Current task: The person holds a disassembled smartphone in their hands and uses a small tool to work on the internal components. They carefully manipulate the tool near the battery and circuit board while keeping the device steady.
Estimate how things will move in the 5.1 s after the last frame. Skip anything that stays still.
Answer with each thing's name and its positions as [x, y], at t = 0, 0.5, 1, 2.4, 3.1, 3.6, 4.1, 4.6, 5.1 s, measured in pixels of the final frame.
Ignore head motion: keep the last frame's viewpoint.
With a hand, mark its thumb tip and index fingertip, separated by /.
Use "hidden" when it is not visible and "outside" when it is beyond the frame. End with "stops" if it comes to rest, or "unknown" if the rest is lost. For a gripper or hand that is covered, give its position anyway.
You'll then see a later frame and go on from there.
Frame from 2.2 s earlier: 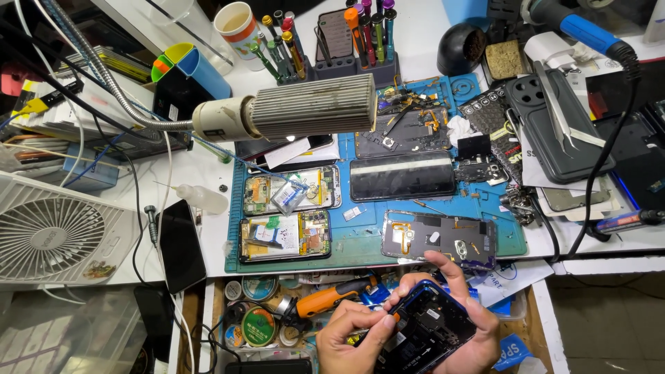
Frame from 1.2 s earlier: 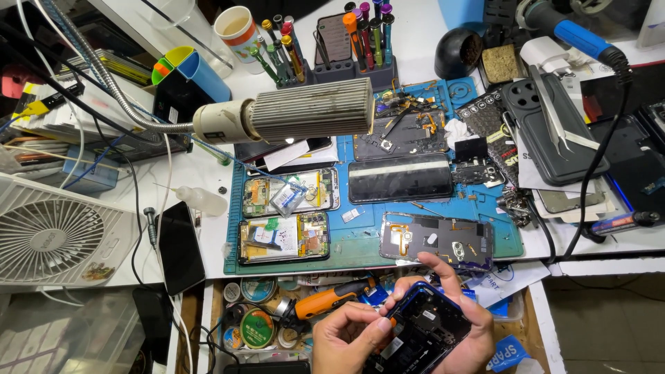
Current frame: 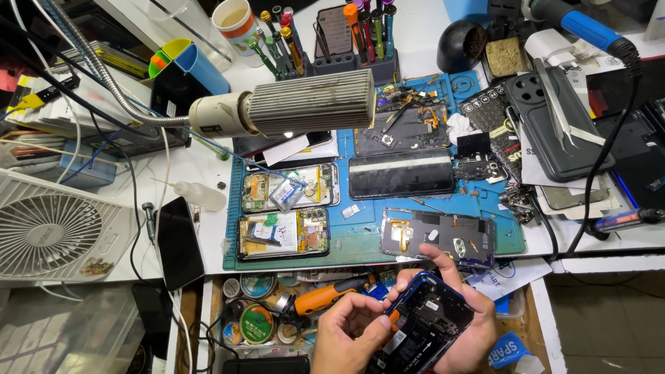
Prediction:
left hand: [387, 318]/[383, 313] [395, 314]/[380, 313] [378, 315]/[376, 289] [392, 305]/[402, 296] [386, 320]/[388, 293] [389, 326]/[392, 297] [392, 323]/[399, 301] [386, 317]/[391, 308] [389, 314]/[392, 321]
right hand: [465, 288]/[421, 248] [465, 289]/[423, 249] [458, 273]/[416, 246] [456, 275]/[417, 256] [462, 275]/[420, 250] [468, 275]/[425, 250] [470, 276]/[426, 250] [470, 277]/[427, 250] [466, 282]/[424, 254]

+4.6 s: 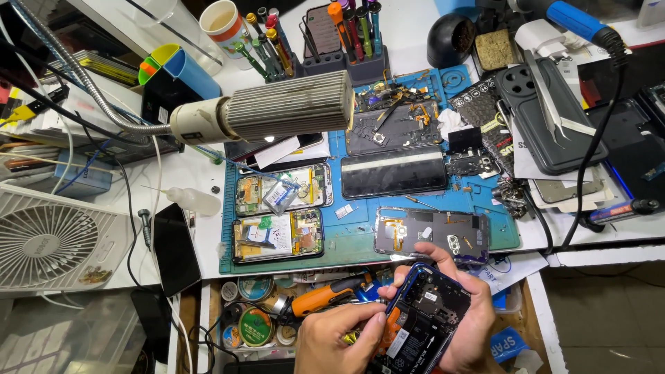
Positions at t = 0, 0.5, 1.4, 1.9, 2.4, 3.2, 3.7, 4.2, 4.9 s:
left hand: [379, 315]/[384, 306] [381, 313]/[386, 320] [380, 316]/[388, 302] [379, 322]/[375, 316] [382, 321]/[377, 320] [378, 312]/[359, 315] [379, 327]/[379, 307] [380, 324]/[391, 298] [380, 322]/[389, 294]
right hand: [461, 273]/[419, 248] [457, 279]/[416, 251] [453, 270]/[414, 251] [455, 272]/[410, 248] [453, 273]/[405, 247] [453, 275]/[410, 253] [459, 272]/[418, 250] stops

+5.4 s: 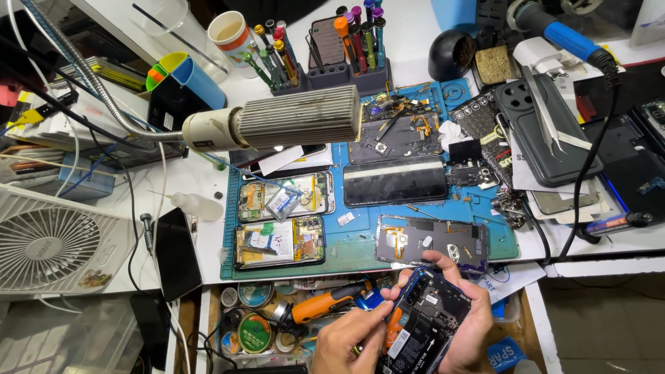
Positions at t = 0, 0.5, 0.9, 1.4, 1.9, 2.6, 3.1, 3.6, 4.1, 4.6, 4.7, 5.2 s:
left hand: [384, 325]/[391, 298] [386, 327]/[391, 299] [382, 334]/[386, 298] [384, 342]/[389, 319] [382, 341]/[388, 314] [381, 346]/[382, 323] [361, 308]/[363, 298] [346, 235]/[348, 238] [353, 235]/[350, 240] [369, 271]/[369, 275] [359, 259]/[353, 265] [366, 237]/[364, 238]
right hand: [461, 281]/[425, 257] [458, 280]/[424, 258] [461, 283]/[424, 258] [455, 283]/[413, 262] [452, 283]/[413, 261] [449, 286]/[408, 263] [454, 282]/[416, 259] stops

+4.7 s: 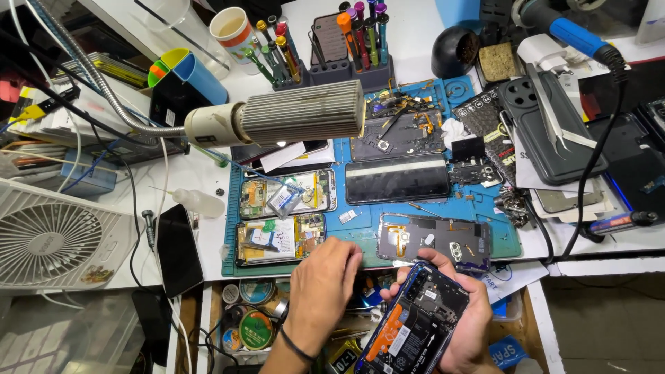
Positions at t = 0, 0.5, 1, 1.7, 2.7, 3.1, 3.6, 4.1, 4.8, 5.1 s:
blue-framed opened smartphone with black battery: [416, 321] [415, 321] [417, 320] [414, 321] [428, 317] stops
left hand: [359, 255]/[353, 261] [366, 233]/[364, 234] [362, 229]/[354, 233] [383, 266]/[387, 275] [395, 292]/[395, 295] [398, 290]/[397, 298] [399, 289]/[396, 298] stops
right hand: [458, 274]/[419, 255] [456, 273]/[419, 255] [458, 274]/[421, 255] [454, 274]/[419, 254] [471, 282]/[433, 252] [475, 287]/[438, 253] [469, 290]/[434, 255] stops

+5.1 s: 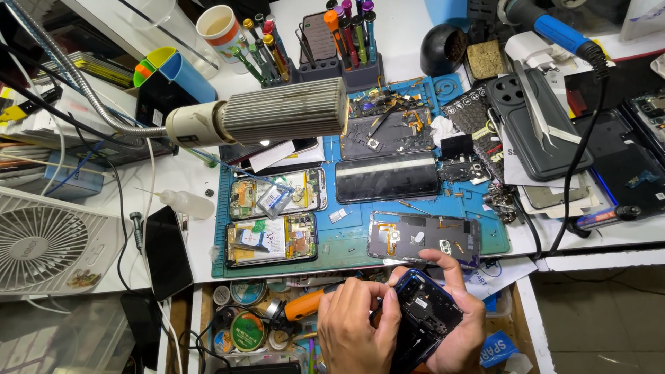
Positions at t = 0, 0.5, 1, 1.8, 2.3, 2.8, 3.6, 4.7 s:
left hand: [390, 290]/[385, 302] [388, 294]/[385, 305] [388, 289]/[383, 301] [386, 300]/[386, 288] [391, 287]/[389, 285] [347, 251]/[341, 249] [340, 251]/[344, 260] [387, 292]/[381, 299]
right hand: [456, 289]/[422, 254] [454, 283]/[420, 256] [451, 284]/[413, 253] [446, 278]/[410, 256] [442, 277]/[407, 256] [445, 275]/[409, 256] [446, 276]/[409, 256] [450, 288]/[418, 256]

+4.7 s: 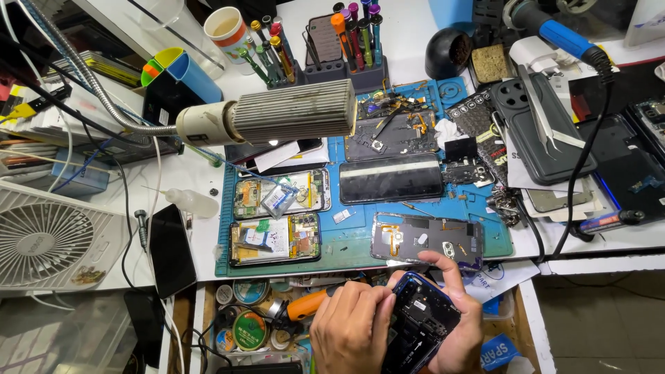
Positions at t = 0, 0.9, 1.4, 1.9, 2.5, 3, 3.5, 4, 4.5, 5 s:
tiny silver metal piece: hidden [368, 308] [379, 299] [378, 295] hidden hidden [380, 298] [387, 293] stops
left hand: [390, 291]/[385, 298] [364, 302]/[357, 305] [374, 300]/[362, 285] [379, 301]/[375, 282] [383, 300]/[366, 276] [384, 296]/[379, 276] [379, 298]/[379, 291] [386, 301]/[342, 260] [385, 301]/[326, 257] [386, 296]/[382, 282]
right hand: [453, 289]/[421, 256] [450, 277]/[413, 255] [454, 280]/[414, 255] [447, 286]/[410, 257] [446, 286]/[410, 258] [445, 286]/[408, 255] [456, 280]/[417, 254] stops

